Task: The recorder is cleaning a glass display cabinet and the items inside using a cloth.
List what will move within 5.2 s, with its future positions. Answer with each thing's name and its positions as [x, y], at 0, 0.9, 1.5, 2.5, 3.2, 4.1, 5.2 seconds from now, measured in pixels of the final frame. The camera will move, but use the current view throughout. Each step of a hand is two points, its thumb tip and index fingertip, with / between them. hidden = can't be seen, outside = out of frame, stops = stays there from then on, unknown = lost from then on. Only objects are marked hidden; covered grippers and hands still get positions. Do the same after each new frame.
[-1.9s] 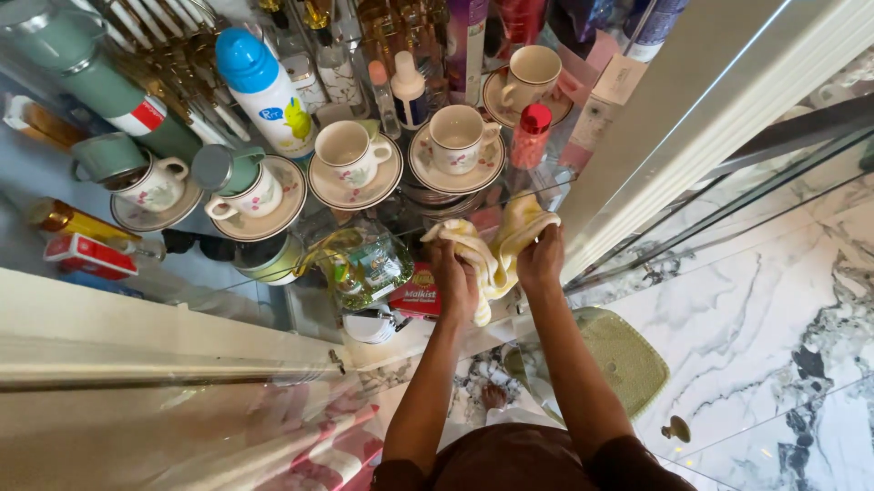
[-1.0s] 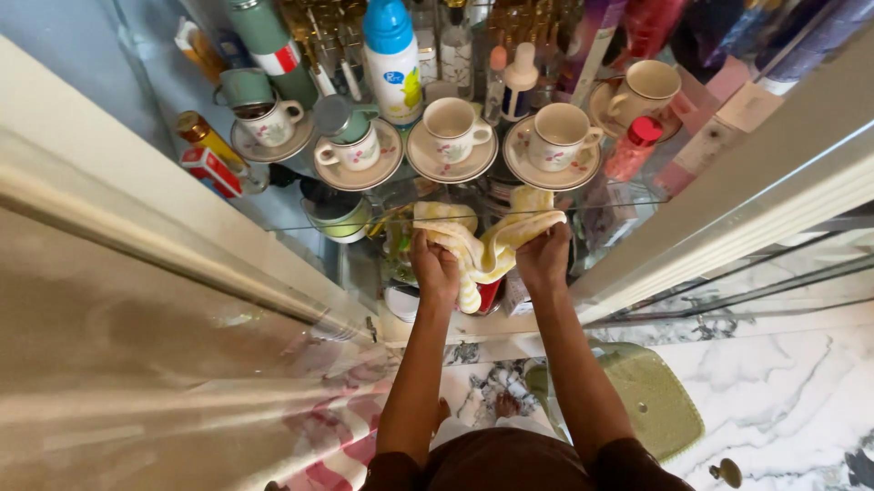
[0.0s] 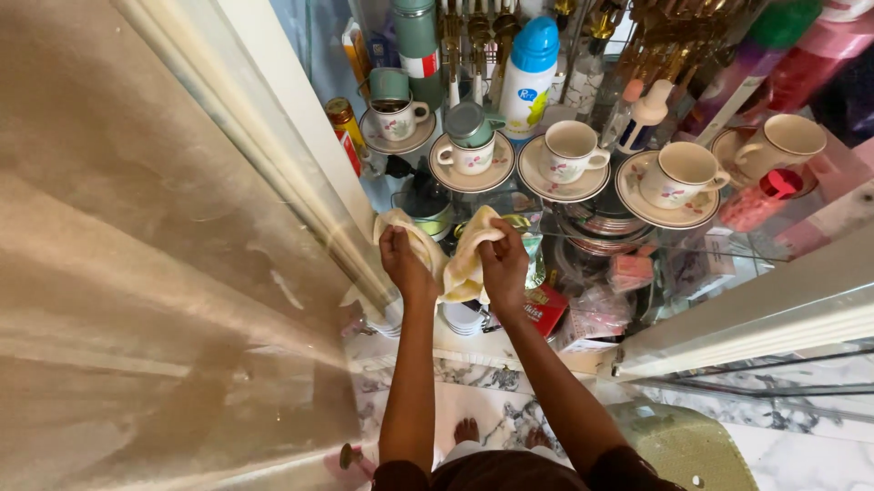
yellow and white cloth: [455, 261] [555, 279] [581, 292] [577, 333] [589, 344] [548, 314] [496, 243]
left hand: [398, 231]/[395, 225] [508, 237]/[505, 233] [511, 256]/[512, 251] [526, 297]/[525, 293] [554, 325]/[548, 333] [496, 300]/[491, 300] [443, 222]/[441, 219]
right hand: [482, 240]/[490, 223] [638, 254]/[636, 242] [684, 283]/[671, 276] [665, 317]/[650, 315] [635, 322]/[641, 314] [609, 309]/[613, 302] [523, 242]/[536, 217]

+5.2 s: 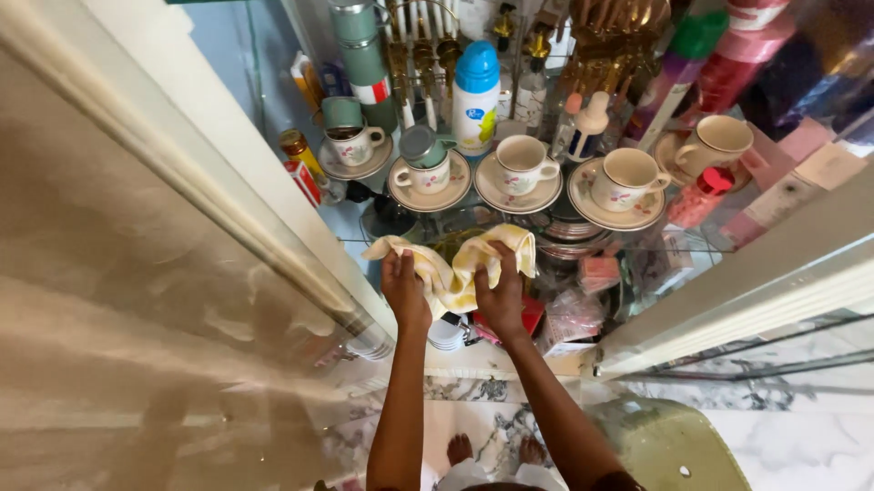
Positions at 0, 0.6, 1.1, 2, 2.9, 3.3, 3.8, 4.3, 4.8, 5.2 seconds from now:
yellow and white cloth: [455, 270] [566, 275] [611, 238] [593, 245] [591, 234] [591, 253] [584, 255] [590, 253] [597, 254] [600, 253]
cream floral teacup: [625, 180] [625, 180] [625, 180] [615, 158] [619, 189] [602, 196] [598, 186] [615, 176] [623, 176] [623, 174]
left hand: [405, 254]/[404, 251] [535, 239]/[531, 231] [592, 184]/[585, 171] [593, 155]/[597, 153] [593, 174]/[613, 159] [575, 192]/[579, 183] [568, 172]/[585, 156] [587, 163]/[599, 155] [598, 163]/[606, 157] [599, 161]/[607, 155]
right hand: [478, 267]/[488, 244] [626, 256]/[644, 231] [650, 209]/[679, 208] [629, 186]/[645, 188] [640, 210]/[651, 211] [643, 214]/[646, 200] [635, 211]/[637, 188] [646, 195]/[651, 180] [654, 193]/[657, 179] [660, 191]/[661, 183]

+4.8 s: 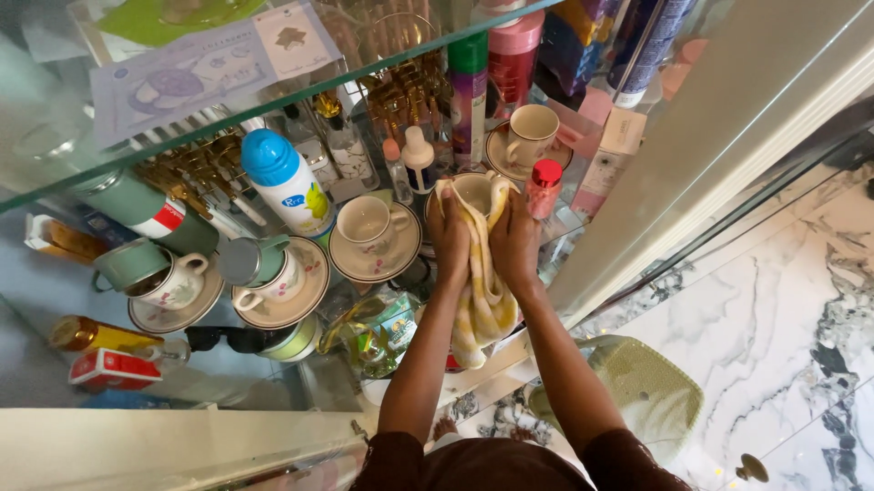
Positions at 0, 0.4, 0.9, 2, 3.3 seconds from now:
yellow and white cloth: [481, 280] [483, 277] [485, 268] [454, 317] [396, 345]
left hand: [445, 191]/[451, 179] [445, 190]/[450, 177] [438, 205]/[433, 182] [384, 293]/[377, 264] [332, 366]/[325, 334]
right hand: [506, 204]/[503, 189] [510, 199]/[508, 189] [521, 211]/[517, 198] [491, 263]/[489, 245] [418, 299]/[418, 283]

